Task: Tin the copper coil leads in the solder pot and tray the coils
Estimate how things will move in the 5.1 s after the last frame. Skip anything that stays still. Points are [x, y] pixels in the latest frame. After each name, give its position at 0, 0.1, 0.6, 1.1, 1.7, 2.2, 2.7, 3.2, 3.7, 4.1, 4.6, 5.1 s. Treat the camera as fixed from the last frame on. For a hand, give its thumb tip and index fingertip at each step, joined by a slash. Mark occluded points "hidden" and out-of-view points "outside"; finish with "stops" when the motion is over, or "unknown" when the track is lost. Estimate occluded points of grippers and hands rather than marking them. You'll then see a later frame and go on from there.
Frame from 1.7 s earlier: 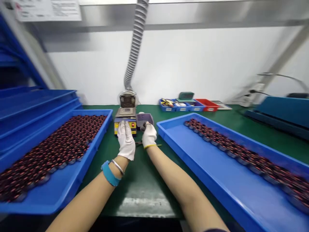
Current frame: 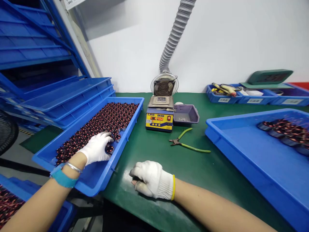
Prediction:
copper wound coil: [110, 149] [109, 149] [118, 132] [145, 133] [140, 140] [140, 141] [148, 133] [158, 87] [149, 129] [155, 128] [155, 131] [168, 83]
left hand: [109, 152]/[113, 140] [109, 154]/[113, 142] [127, 133]/[121, 138] [150, 136]/[145, 127] [134, 121]/[139, 121] [141, 134]/[138, 133] [129, 116]/[132, 119] [143, 127]/[146, 127] [135, 122]/[138, 124] [128, 120]/[127, 127] [125, 127]/[121, 133] [147, 159]/[148, 155]
right hand: [133, 181]/[133, 176] [133, 181]/[133, 176] [131, 156]/[136, 134] [143, 138]/[147, 120] [137, 148]/[140, 123] [136, 151]/[138, 130] [145, 138]/[147, 126] [156, 84]/[157, 86] [150, 135]/[145, 120] [156, 136]/[149, 119] [156, 140]/[149, 124] [164, 82]/[169, 86]

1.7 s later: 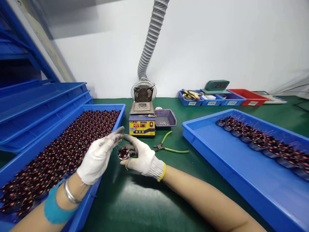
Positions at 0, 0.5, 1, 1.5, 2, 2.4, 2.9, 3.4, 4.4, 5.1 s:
copper wound coil: [124, 153] [123, 156] [132, 144] [138, 95] [132, 140] [139, 138] [139, 143] [147, 91] [135, 93] hidden
left hand: [115, 135]/[121, 134] [124, 148]/[121, 147] [108, 129]/[113, 131] [126, 139]/[129, 137] [117, 135]/[120, 137] [108, 134]/[107, 143] [105, 144]/[100, 151] [134, 173]/[134, 167] [135, 168]/[135, 161] [135, 168]/[136, 161]
right hand: [120, 164]/[123, 135] [120, 167]/[121, 142] [129, 151]/[131, 136] [135, 92]/[137, 94] [133, 147]/[128, 131] [140, 148]/[131, 130] [141, 153]/[131, 135] [142, 90]/[148, 94] [133, 96]/[139, 94] unknown

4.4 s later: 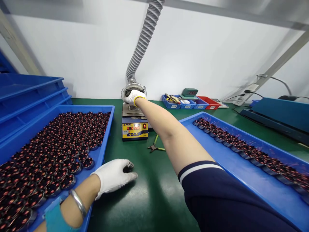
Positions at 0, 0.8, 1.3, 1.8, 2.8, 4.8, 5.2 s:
copper wound coil: [88, 163] [88, 163] [88, 163] [88, 163] [88, 163] [87, 162] [85, 156]
left hand: [136, 173]/[133, 165] [136, 173]/[133, 165] [136, 173]/[133, 166] [136, 173]/[133, 166] [136, 173]/[133, 165] [84, 168]/[87, 145] [91, 160]/[88, 153]

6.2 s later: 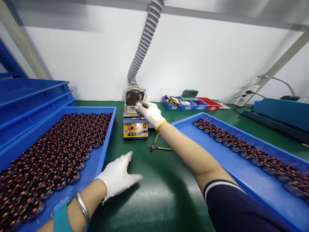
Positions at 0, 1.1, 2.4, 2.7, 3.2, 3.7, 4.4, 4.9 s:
copper wound coil: [139, 106] [131, 100] [157, 102] [211, 127] [277, 182] hidden hidden hidden
copper wound coil: hidden hidden hidden hidden hidden [72, 173] [71, 174] [86, 176]
left hand: [140, 172]/[130, 151] [137, 172]/[131, 157] [136, 170]/[130, 156] unknown
right hand: [136, 102]/[137, 102] [131, 100]/[136, 100] [153, 95]/[154, 101] [214, 128]/[209, 116] [258, 169]/[275, 181] [195, 153]/[192, 147] [125, 180]/[123, 176] [124, 180]/[123, 174]

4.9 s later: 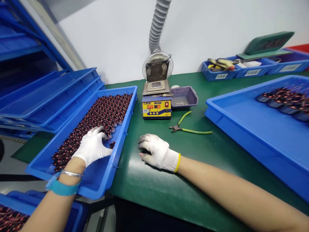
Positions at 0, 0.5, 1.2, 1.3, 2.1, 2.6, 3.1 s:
copper wound coil: [112, 145] [111, 133] [113, 134] [114, 135] [148, 128] [148, 134] [144, 141]
left hand: [114, 147]/[107, 139] [110, 137]/[103, 139] [120, 146]/[115, 130] [121, 142]/[117, 127] [158, 129]/[144, 129] [147, 125]/[149, 115] unknown
right hand: [140, 154]/[140, 149] [139, 152]/[137, 143] [139, 155]/[137, 147] [139, 155]/[137, 146] [146, 136]/[147, 122] [145, 140]/[142, 129] [146, 150]/[140, 136]

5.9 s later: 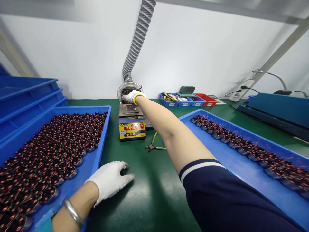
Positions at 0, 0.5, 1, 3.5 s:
copper wound coil: hidden [127, 91] [142, 97] hidden
left hand: [133, 174]/[128, 167] [133, 173]/[128, 167] [134, 173]/[128, 166] [75, 175]/[69, 164]

